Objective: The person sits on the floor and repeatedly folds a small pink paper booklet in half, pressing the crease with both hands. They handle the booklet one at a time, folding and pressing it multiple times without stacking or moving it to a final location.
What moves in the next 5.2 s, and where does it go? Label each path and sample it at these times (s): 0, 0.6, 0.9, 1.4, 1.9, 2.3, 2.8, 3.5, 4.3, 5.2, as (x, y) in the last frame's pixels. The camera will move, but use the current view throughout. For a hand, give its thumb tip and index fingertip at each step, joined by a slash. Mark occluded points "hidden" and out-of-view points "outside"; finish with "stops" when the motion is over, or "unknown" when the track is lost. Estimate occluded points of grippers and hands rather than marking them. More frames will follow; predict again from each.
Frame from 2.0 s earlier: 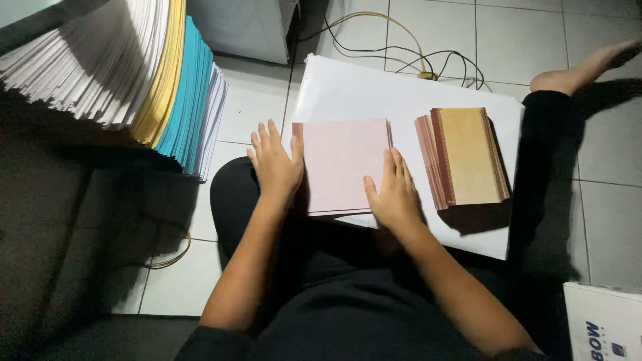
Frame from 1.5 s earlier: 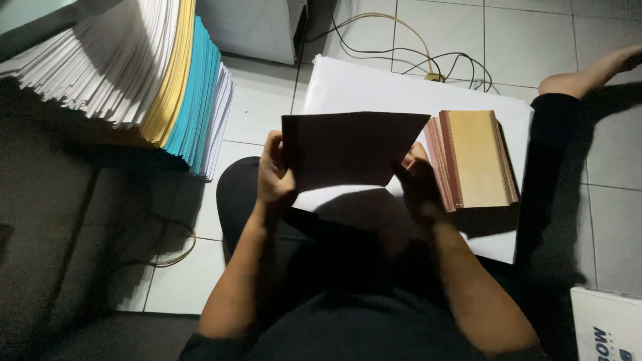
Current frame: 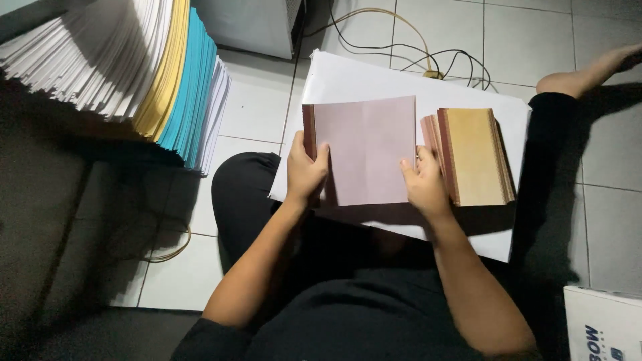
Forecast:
pink and gold folded card: (473, 156) (473, 156) (469, 155) (465, 160) (364, 163) stops
left hand: (327, 146)/(318, 134) (374, 175)/(378, 151) (373, 175)/(378, 151) (362, 169)/(367, 154) (298, 153)/(299, 129) (333, 169)/(317, 139) (337, 173)/(323, 142) (337, 177)/(321, 143) (354, 162)/(352, 126) (357, 146)/(358, 118)
right hand: (410, 163)/(410, 155) (428, 176)/(434, 152) (437, 182)/(483, 152) (507, 161)/(507, 181) (401, 165)/(404, 159) (399, 167)/(408, 152) (398, 167)/(406, 150) (366, 179)/(369, 149) (366, 154)/(358, 127) (369, 155)/(370, 128)

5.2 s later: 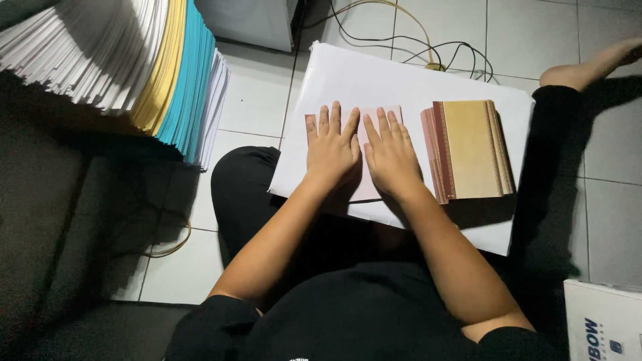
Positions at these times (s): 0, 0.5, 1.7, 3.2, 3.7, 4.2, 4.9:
pink and gold folded card: (467, 149) (467, 149) (463, 148) (360, 153) stops
left hand: (354, 138)/(356, 110) (369, 162)/(367, 132) (359, 162)/(357, 135) (332, 165)/(315, 129) (333, 166)/(313, 130) (333, 162)/(323, 132) (361, 142)/(354, 115)
right hand: (366, 148)/(368, 120) (381, 175)/(383, 150) (508, 147)/(512, 177) (393, 159)/(408, 131) (394, 165)/(419, 130) (360, 171)/(359, 143) (374, 165)/(381, 137)

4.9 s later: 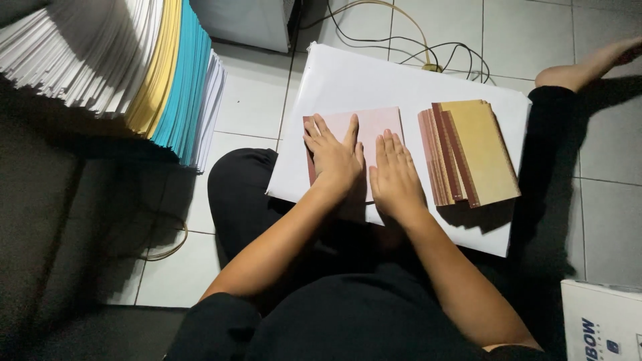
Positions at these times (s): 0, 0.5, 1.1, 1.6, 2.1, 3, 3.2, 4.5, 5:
pink and gold folded card: (475, 151) (475, 151) (475, 151) (471, 152) (465, 150) (357, 158) stops
left hand: (360, 145)/(353, 118) (366, 151)/(362, 122) (372, 160)/(363, 130) (371, 172)/(365, 141) (371, 173)/(365, 141) (329, 167)/(313, 133) (331, 171)/(320, 139) stops
right hand: (372, 168)/(379, 140) (373, 169)/(379, 141) (385, 168)/(378, 140) (464, 175)/(496, 145) (480, 169)/(487, 160) (389, 170)/(405, 139) (389, 168)/(405, 136) (393, 172)/(409, 142) (356, 182)/(350, 157)

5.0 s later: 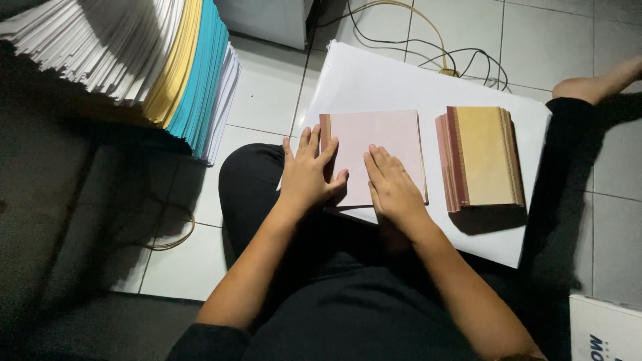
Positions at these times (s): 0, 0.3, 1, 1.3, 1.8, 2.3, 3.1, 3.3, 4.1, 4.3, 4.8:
pink and gold folded card: (372, 158) (373, 158) (375, 159) (372, 160) (376, 158) (380, 161) (358, 167) (358, 167) hidden hidden hidden
pink and gold folded card: (478, 155) (478, 155) (478, 155) (478, 155) (478, 155) (478, 155) (447, 157) (420, 141) (377, 158) stops
left hand: (346, 171)/(337, 139) (361, 167)/(360, 132) (363, 147)/(365, 114) (363, 146)/(364, 113) (379, 183)/(379, 155) (378, 168)/(373, 137) (363, 164)/(365, 142) (322, 155)/(321, 130) (349, 174)/(337, 138) stops
right hand: (369, 182)/(365, 156) (369, 182)/(366, 153) (374, 186)/(375, 156) (376, 149)/(377, 120) (390, 174)/(404, 145) (391, 183)/(395, 156) (514, 171)/(497, 199) (474, 168)/(459, 184) (425, 174)/(416, 182) (423, 175)/(415, 184) (380, 188)/(380, 166)

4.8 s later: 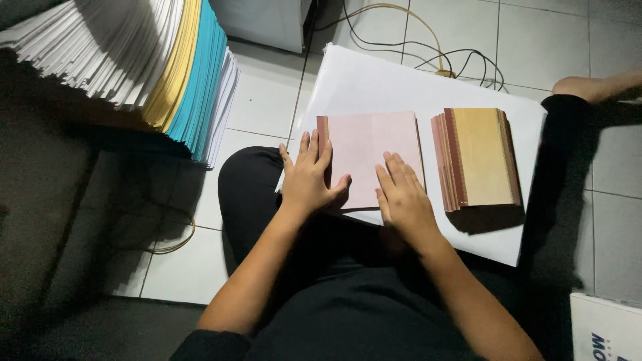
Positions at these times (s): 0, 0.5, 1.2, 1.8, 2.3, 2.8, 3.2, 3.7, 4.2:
stack of opened pink cards: (370, 162) (370, 162) (370, 162) (361, 160) (377, 146) (389, 177) (388, 171) (372, 159) (368, 162)
pink and gold folded card: (370, 160) (368, 159) (371, 159) (360, 160) (377, 145) (389, 177) (388, 171) (371, 159) (368, 162)
left hand: (349, 178)/(331, 142) (357, 173)/(366, 151) (365, 145)/(371, 110) (325, 145)/(299, 126) (324, 160)/(317, 130) (349, 162)/(358, 138) (345, 165)/(335, 137) (340, 159)/(324, 120) (378, 181)/(380, 153)
right hand: (377, 188)/(377, 166) (374, 168)/(371, 141) (375, 192)/(368, 166) (384, 165)/(412, 135) (405, 154)/(422, 120) (420, 161)/(424, 126) (430, 191)/(438, 174) (403, 167)/(411, 150) (466, 177)/(484, 153)

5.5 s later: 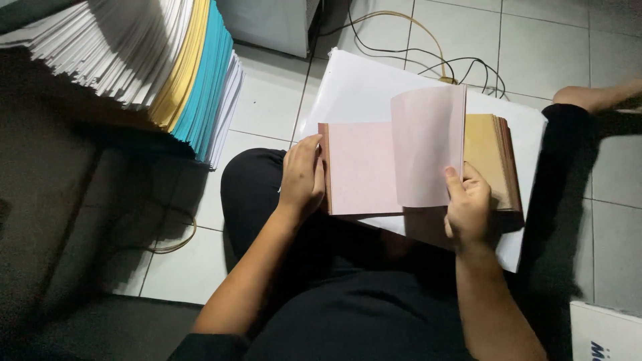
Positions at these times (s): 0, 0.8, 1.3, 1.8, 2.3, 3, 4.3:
pink and gold folded card: (427, 147) (376, 166) (375, 166) (374, 166) (373, 167) stops
left hand: (319, 160)/(321, 136) (338, 169)/(325, 139) (346, 178)/(331, 143) (345, 178)/(330, 142) (345, 178)/(328, 143) (344, 180)/(328, 141) (380, 160)/(374, 129)
right hand: (446, 163)/(443, 169) (416, 177)/(420, 163) (414, 177)/(416, 164) (414, 177)/(416, 163) (411, 178)/(416, 163) (363, 165)/(368, 137) (384, 186)/(392, 156)

